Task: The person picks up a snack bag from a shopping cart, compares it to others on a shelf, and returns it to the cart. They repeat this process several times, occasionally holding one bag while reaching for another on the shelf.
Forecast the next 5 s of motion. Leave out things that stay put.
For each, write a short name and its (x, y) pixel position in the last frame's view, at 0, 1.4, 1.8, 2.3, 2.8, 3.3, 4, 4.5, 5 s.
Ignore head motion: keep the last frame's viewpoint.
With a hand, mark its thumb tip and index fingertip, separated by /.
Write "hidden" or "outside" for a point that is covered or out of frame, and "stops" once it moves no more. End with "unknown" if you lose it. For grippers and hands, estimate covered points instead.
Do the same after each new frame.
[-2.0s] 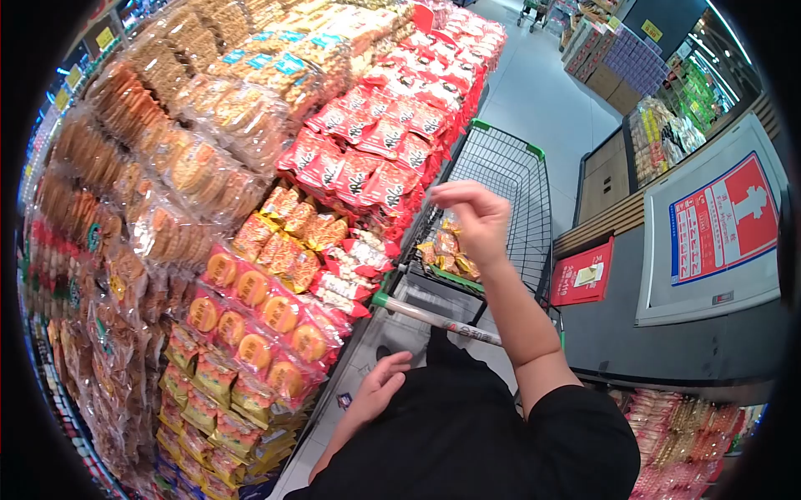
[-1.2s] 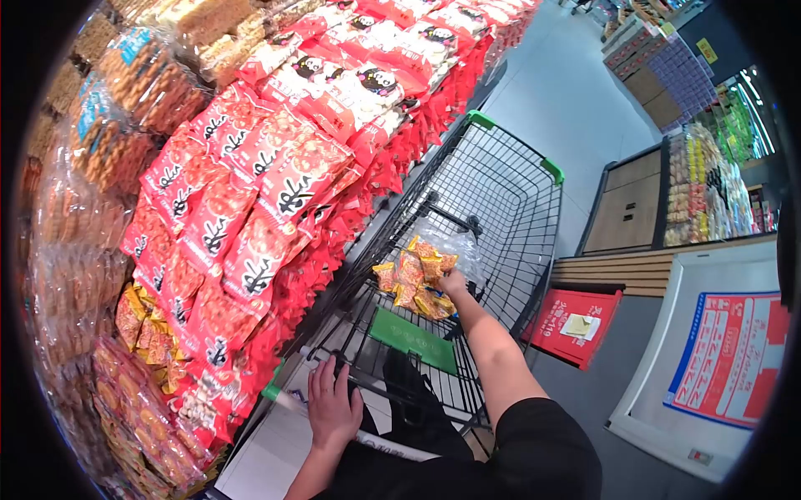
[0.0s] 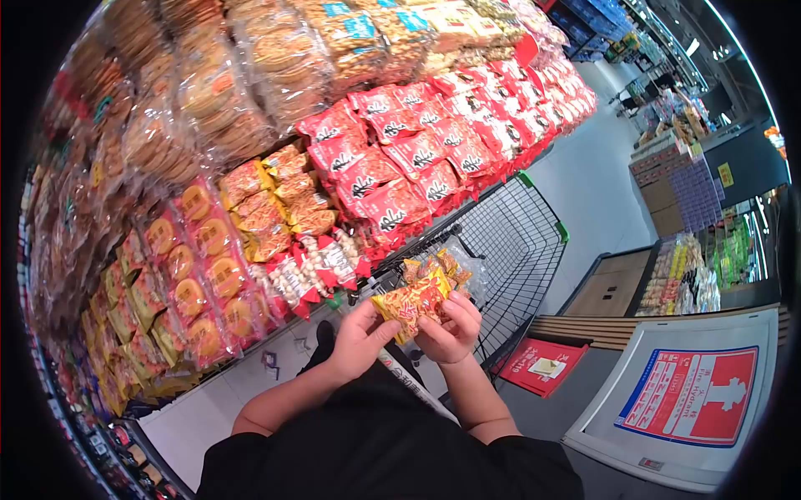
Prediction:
yellow-edged orange snack bag: (413, 304) (265, 166) (273, 166) (284, 158) stops
yellow-edged orange snack bag: hidden hidden hidden hidden hidden hidden hidden (435, 289) (458, 294)
left hand: (397, 321)/(400, 303) (321, 339)/(329, 314) (332, 344)/(343, 322) (353, 348)/(361, 328) (388, 343)/(395, 321) (436, 294)/(439, 283) (419, 297)/(424, 290) (416, 301)/(420, 294) (461, 311)/(462, 279)
right hand: (416, 316)/(421, 318) (282, 168)/(264, 152) (282, 168)/(279, 163) (281, 217)/(270, 176) (350, 283)/(317, 259) (485, 300)/(484, 294) (415, 294)/(432, 287) (429, 293)/(436, 293) (458, 317)/(465, 287)

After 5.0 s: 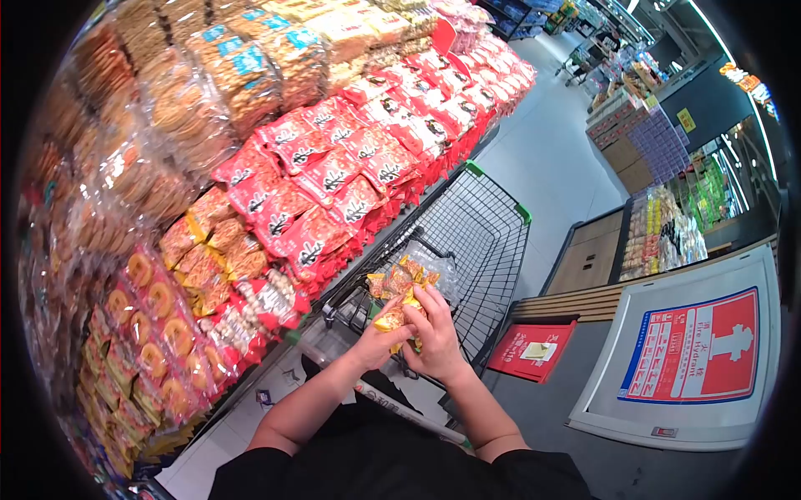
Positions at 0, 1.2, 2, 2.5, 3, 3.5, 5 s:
yellow-edged orange snack bag: (403, 312) (198, 294) (186, 256) (197, 269) (189, 271) (190, 274) (182, 278)
yellow-edged orange snack bag: (390, 321) (231, 415) (250, 421) (250, 426) (253, 430) (259, 423) (225, 234)
left hand: (411, 328)/(409, 294) (236, 442)/(225, 393) (257, 451)/(252, 406) (258, 454)/(253, 410) (263, 460)/(261, 412) (266, 450)/(264, 404) (283, 452)/(304, 419)
right hand: (407, 336)/(404, 306) (212, 308)/(211, 263) (203, 259)/(178, 236) (223, 282)/(207, 244) (205, 272)/(186, 260) (213, 275)/(200, 261) (229, 246)/(215, 231)

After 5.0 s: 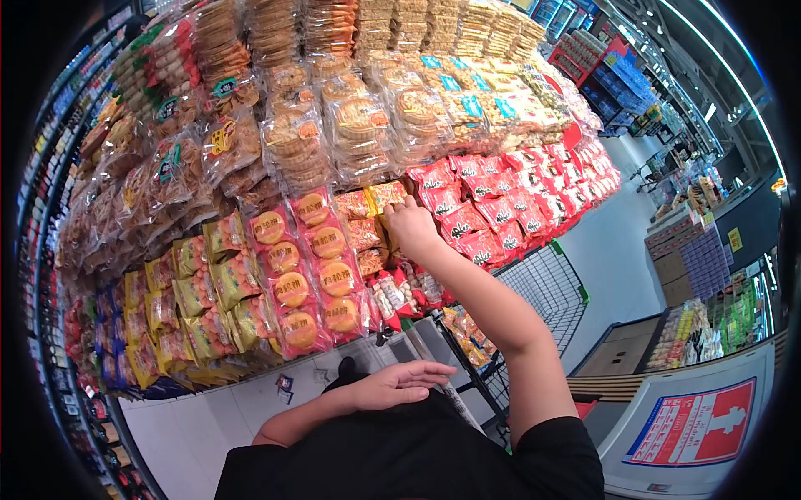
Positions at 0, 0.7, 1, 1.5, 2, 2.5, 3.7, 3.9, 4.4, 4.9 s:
right hand: (403, 230)/(396, 213) (398, 256)/(398, 228) (389, 260)/(396, 229) (397, 253)/(407, 224) (374, 248)/(369, 226) (365, 241)/(363, 215) (474, 350)/(476, 350) (475, 334)/(479, 333) (486, 329)/(496, 321) (476, 314)/(485, 306)

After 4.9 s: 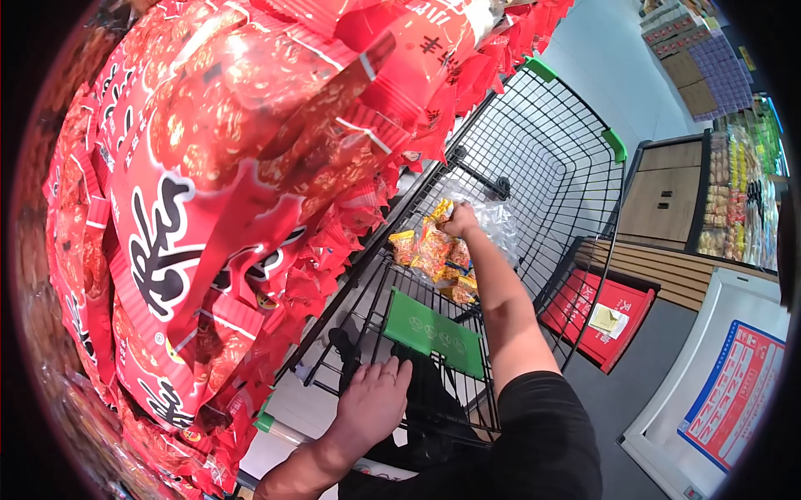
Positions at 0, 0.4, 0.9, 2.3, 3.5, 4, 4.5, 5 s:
yellow-edged orange snack bag: (444, 215) (443, 224) (470, 231) outside hidden hidden (120, 451) (130, 458)
left hand: (400, 392)/(405, 362) (402, 393)/(407, 364) (404, 395)/(407, 372) outside unknown
right hand: (440, 229)/(451, 206) (445, 234)/(455, 222) (464, 246)/(472, 234) outside unknown

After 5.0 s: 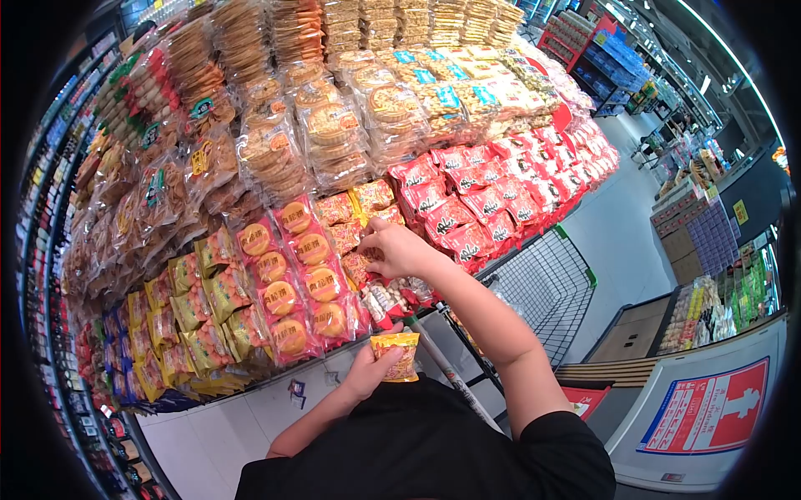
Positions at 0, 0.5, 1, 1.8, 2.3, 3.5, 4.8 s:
yellow-edged orange snack bag: (396, 357) (398, 355) (383, 318) (387, 359) (398, 260) (392, 251) hidden
left hand: (400, 349)/(402, 325) (398, 345)/(401, 324) (366, 322)/(398, 308) (357, 319)/(403, 317) (373, 303)/(372, 270) (384, 287)/(386, 271) (472, 348)/(475, 328)
right hand: (374, 269)/(363, 251) (376, 269)/(371, 258) (399, 349)/(406, 311) (432, 358)/(381, 322) (413, 271)/(404, 240) (404, 254)/(401, 246) (479, 352)/(483, 348)

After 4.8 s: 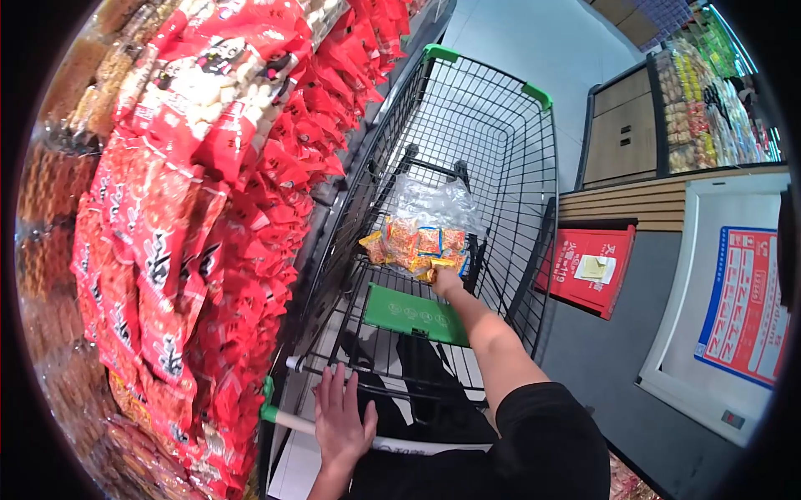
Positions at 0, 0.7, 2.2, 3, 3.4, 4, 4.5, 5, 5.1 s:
yellow-edged orange snack bag: hidden hidden outside outside outside outside outside (192, 468) (192, 468)
left hand: (368, 405)/(352, 376) (365, 404)/(355, 379) outside outside outside/(248, 498) outside outside (217, 494)/(183, 480) (217, 492)/(184, 479)
right hand: (434, 285)/(437, 272) (437, 281)/(437, 272) outside outside/(173, 489) outside/(178, 491) outside outside (209, 467)/(175, 464) (206, 467)/(176, 464)

